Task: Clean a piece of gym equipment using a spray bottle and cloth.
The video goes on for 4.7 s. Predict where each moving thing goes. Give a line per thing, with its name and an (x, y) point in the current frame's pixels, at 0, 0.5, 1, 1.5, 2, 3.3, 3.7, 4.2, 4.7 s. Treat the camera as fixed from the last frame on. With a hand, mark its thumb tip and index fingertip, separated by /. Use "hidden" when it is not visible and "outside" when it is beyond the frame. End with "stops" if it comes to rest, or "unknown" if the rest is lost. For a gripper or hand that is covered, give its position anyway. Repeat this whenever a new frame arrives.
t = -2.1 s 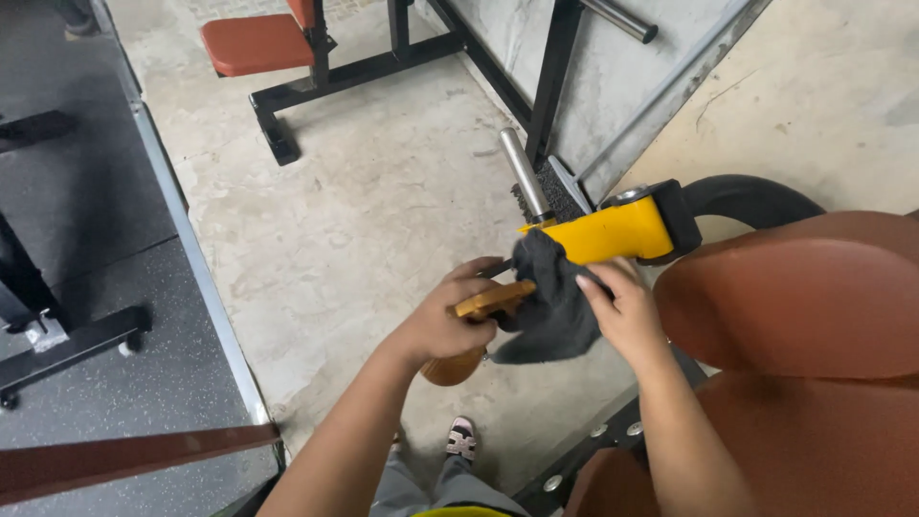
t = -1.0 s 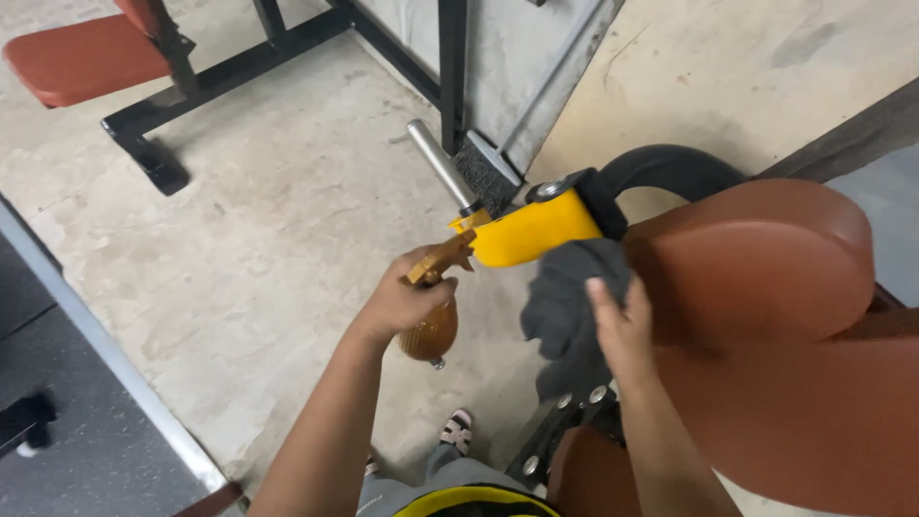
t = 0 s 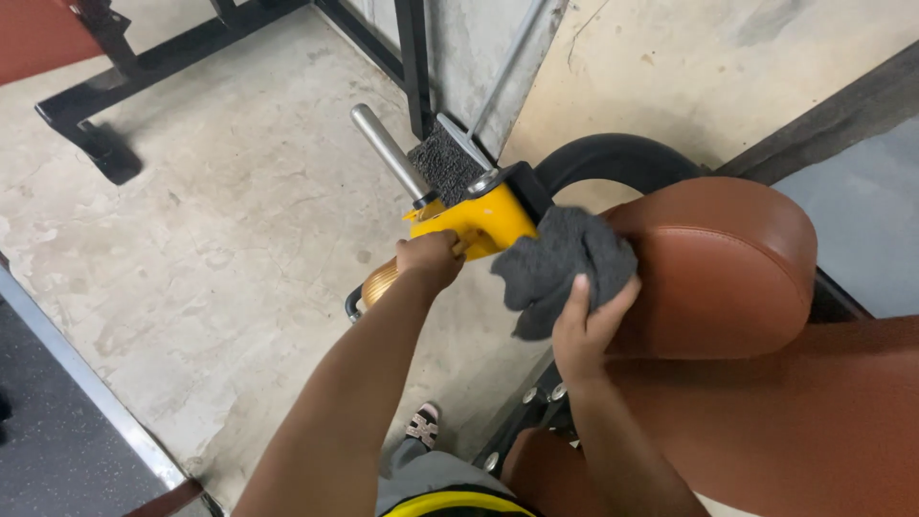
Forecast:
gold spray bottle: (402, 270) (378, 277) (334, 281) (352, 260) (322, 269) (321, 285) (344, 280) (394, 261) (378, 256)
dark grey cloth: (564, 267) (461, 207) (424, 226) (461, 245) (449, 275) (429, 233) (439, 279) (443, 234) (488, 177)
left hand: (463, 260)/(453, 252) (397, 279)/(374, 246) (355, 281)/(335, 252) (369, 265)/(360, 234) (342, 270)/(334, 242) (339, 287)/(329, 262) (362, 280)/(357, 255) (409, 263)/(407, 233) (392, 250)/(387, 217)
right hand: (583, 280)/(619, 257) (458, 247)/(439, 218) (411, 233)/(404, 223) (470, 287)/(469, 264) (416, 277)/(410, 257) (408, 238)/(409, 216) (438, 298)/(436, 290) (449, 253)/(442, 227) (497, 190)/(528, 157)

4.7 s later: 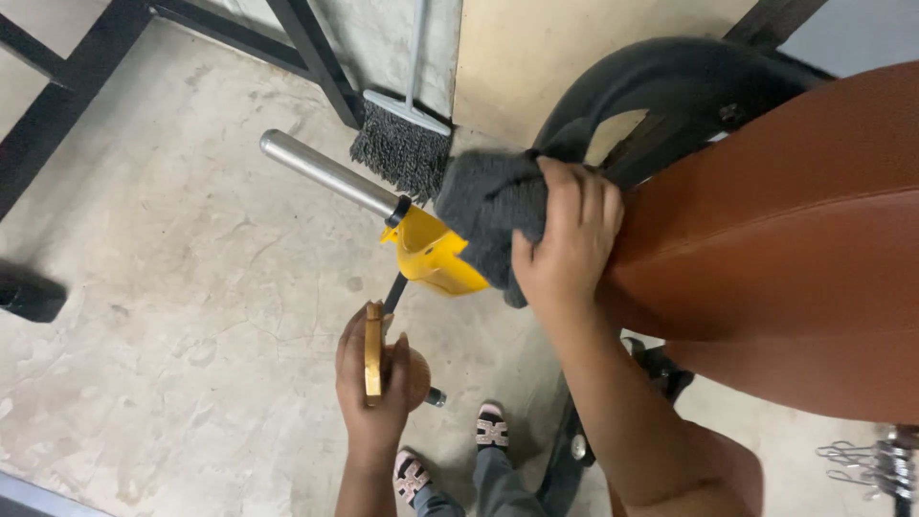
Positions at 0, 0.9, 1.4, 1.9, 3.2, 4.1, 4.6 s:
gold spray bottle: (388, 365) (339, 438) (315, 459) (307, 410) (299, 445) (302, 461) (315, 465)
dark grey cloth: (492, 208) (475, 221) (432, 305) (416, 313) (353, 316) (417, 392) (368, 408)
left hand: (400, 345)/(375, 309) (348, 403)/(304, 386) (330, 437)/(294, 424) (323, 400)/(297, 383) (310, 429)/(286, 417) (315, 444)/(292, 432) (327, 449)/(306, 435)
right hand: (512, 220)/(541, 160) (462, 269)/(440, 247) (417, 330)/(398, 322) (429, 291)/(440, 281) (385, 331)/(369, 310) (444, 419)/(430, 406) (373, 407)/(377, 355)

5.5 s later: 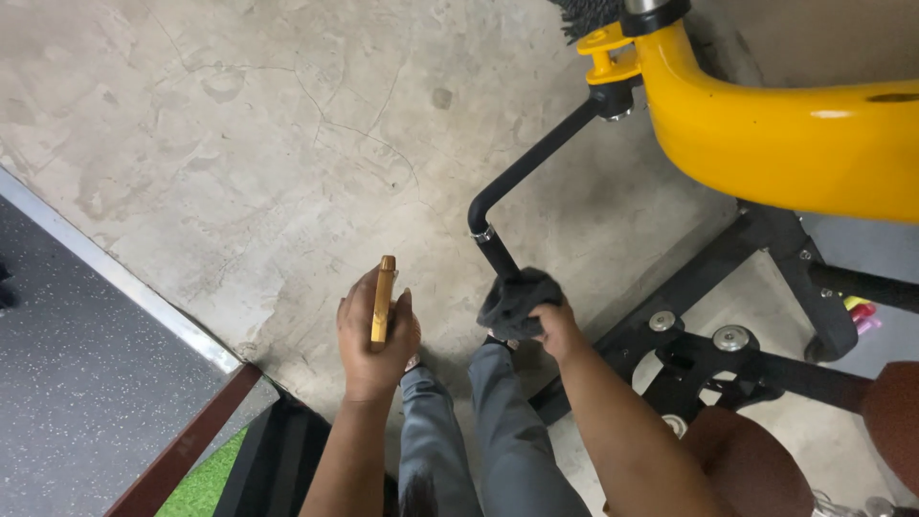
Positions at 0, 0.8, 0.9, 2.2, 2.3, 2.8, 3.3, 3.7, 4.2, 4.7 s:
gold spray bottle: (385, 309) (424, 289) (423, 288) (432, 95) (432, 89) (414, 90) (398, 78) (402, 79) (368, 101) (379, 77)
dark grey cloth: (517, 302) (487, 253) (505, 272) outside outside outside outside outside outside outside
left hand: (405, 299)/(387, 269) (442, 281)/(431, 250) (441, 281)/(428, 249) (443, 79)/(428, 18) (441, 80)/(422, 21) (426, 79)/(409, 22) (407, 65)/(389, 7) (418, 65)/(402, 7) (381, 89)/(367, 28) (400, 60)/outside
right hand: (532, 310)/(543, 285) (495, 282)/(520, 237) (510, 299)/(532, 258) outside outside outside outside outside outside (501, 25)/(570, 4)

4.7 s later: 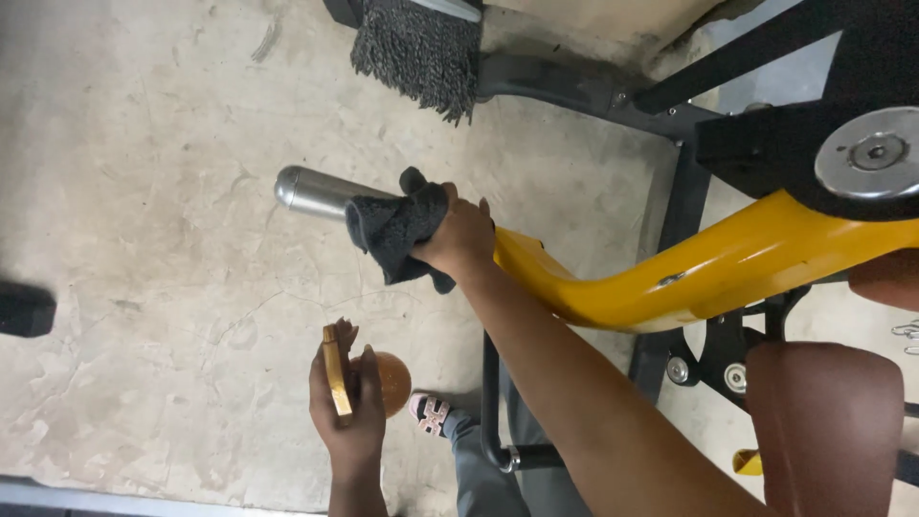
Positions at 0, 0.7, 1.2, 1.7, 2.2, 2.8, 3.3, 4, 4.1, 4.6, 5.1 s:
gold spray bottle: (362, 378) (391, 321) (408, 299) (423, 412) outside (729, 443) (914, 127) outside outside hidden outside
dark grey cloth: (398, 227) (413, 153) (424, 134) (497, 238) (652, 243) outside outside outside outside outside outside
left hand: (366, 354)/(336, 325) (398, 304)/(372, 275) (416, 282)/(387, 251) (436, 378)/(401, 340) (474, 494)/(436, 447) (783, 375)/(787, 273) outside outside outside unknown
right hand: (406, 248)/(439, 196) (426, 178)/(462, 118) (456, 157)/(480, 87) (531, 233)/(518, 201) (677, 220)/(683, 171) outside outside outside outside outside outside

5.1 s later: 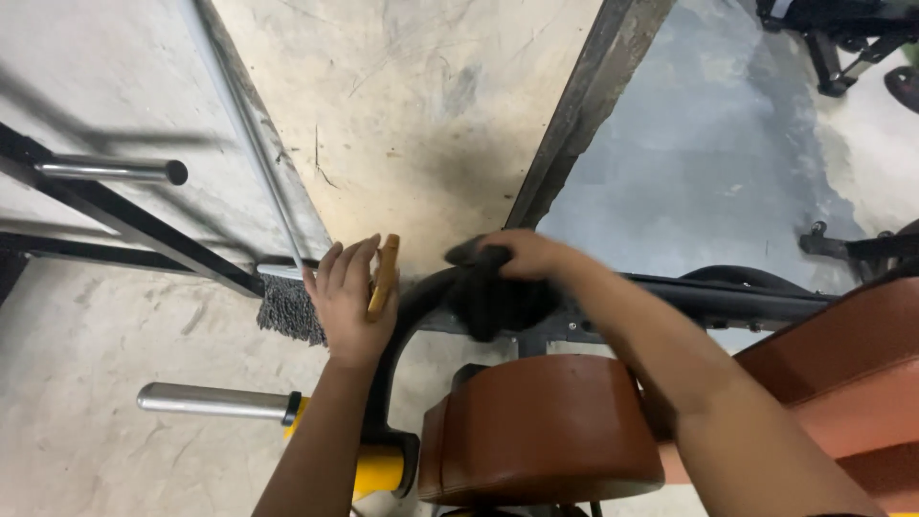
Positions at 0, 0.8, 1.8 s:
gold spray bottle: (381, 283) (425, 246) (414, 242)
dark grey cloth: (497, 292) (537, 274) (586, 284)
left hand: (392, 273)/(378, 235) (440, 241)/(420, 207) (447, 256)/(439, 210)
right hand: (508, 270)/(479, 247) (543, 262)/(538, 229) (611, 254)/(626, 238)

